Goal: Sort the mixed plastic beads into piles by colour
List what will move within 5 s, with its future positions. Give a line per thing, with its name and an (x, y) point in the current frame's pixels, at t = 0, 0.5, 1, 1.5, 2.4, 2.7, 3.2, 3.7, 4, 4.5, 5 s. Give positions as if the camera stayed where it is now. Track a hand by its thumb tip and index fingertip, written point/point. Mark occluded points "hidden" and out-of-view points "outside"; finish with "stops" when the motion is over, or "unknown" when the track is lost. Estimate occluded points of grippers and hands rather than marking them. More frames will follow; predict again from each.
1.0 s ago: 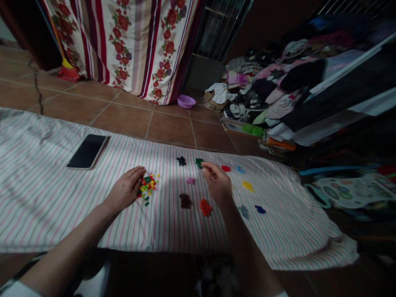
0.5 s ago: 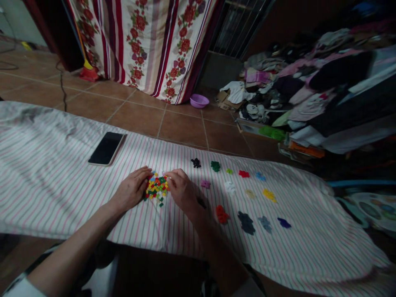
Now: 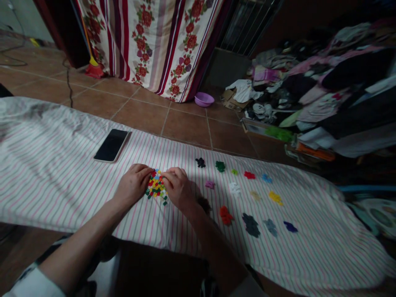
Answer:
light blue bead: hidden hidden (156, 176) (160, 176) (209, 170) (248, 177) (278, 182) (272, 179) hidden hidden hidden
left hand: (150, 174)/(153, 172) (147, 169)/(143, 177) (145, 169)/(147, 172) (149, 171)/(149, 173) (154, 177)/(156, 174) unknown
right hand: (165, 178)/(160, 176) (160, 179)/(154, 177) (159, 177)/(155, 177) (162, 177)/(158, 178) (213, 177)/(206, 171) (250, 184)/(244, 176) (280, 184)/(273, 180) (278, 183)/(271, 177) (277, 182)/(271, 177) (222, 174)/(218, 170) (171, 186)/(166, 186)

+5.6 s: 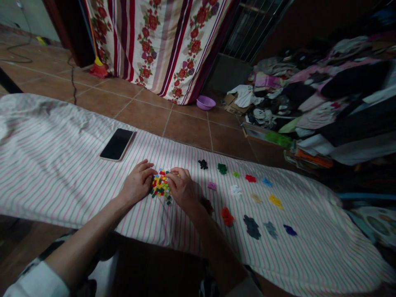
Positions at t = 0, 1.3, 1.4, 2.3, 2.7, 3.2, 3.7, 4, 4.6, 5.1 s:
white bead: (166, 174) (204, 176) (213, 185) (219, 208) (223, 204) (233, 203) (234, 201) hidden hidden hidden
left hand: (149, 175)/(156, 174) (153, 174)/(156, 173) (152, 174)/(156, 173) (151, 177)/(155, 172) (151, 176)/(154, 168) (149, 175)/(154, 170) (146, 178)/(154, 174) (144, 179)/(151, 173) (136, 182)/(142, 172) (136, 182)/(141, 171)
right hand: (169, 179)/(164, 176) (207, 182)/(201, 178) (219, 189)/(213, 186) (221, 211)/(217, 210) (224, 212)/(220, 204) (238, 215)/(231, 203) (235, 213)/(230, 200) (192, 194)/(185, 187) (171, 180)/(165, 179) (170, 177)/(166, 177)

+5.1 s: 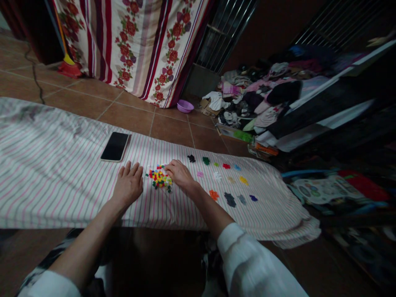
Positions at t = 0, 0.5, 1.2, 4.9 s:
pale bead: hidden (164, 167) (187, 181) (240, 195)
right hand: (167, 171)/(164, 172) (168, 170)/(164, 171) (190, 186)/(187, 184) (243, 202)/(237, 197)

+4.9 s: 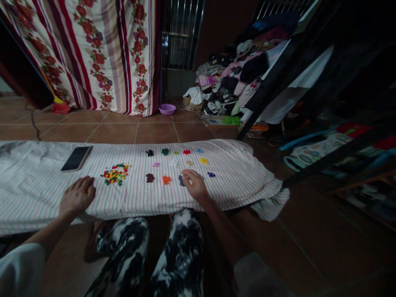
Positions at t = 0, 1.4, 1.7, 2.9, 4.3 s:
pale bead: (182, 172) (143, 175) (141, 173) hidden hidden
right hand: (184, 178)/(180, 175) (144, 177)/(141, 180) (142, 176)/(139, 175) (162, 176)/(159, 178) (128, 168)/(126, 169)

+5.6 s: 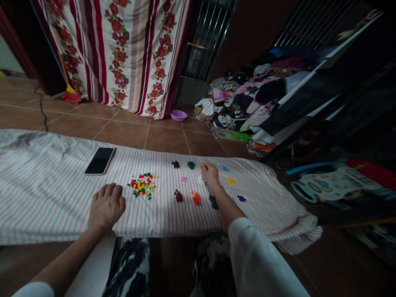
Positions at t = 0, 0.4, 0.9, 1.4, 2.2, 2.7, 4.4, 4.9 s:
lime green bead: hidden hidden hidden hidden hidden (150, 183) (204, 170) (203, 167)
right hand: (205, 168)/(200, 165) (202, 169)/(200, 166) (202, 168)/(200, 164) (201, 166)/(199, 162) (155, 188)/(150, 189) (154, 187)/(150, 188) (207, 172)/(203, 170) (205, 170)/(202, 167)

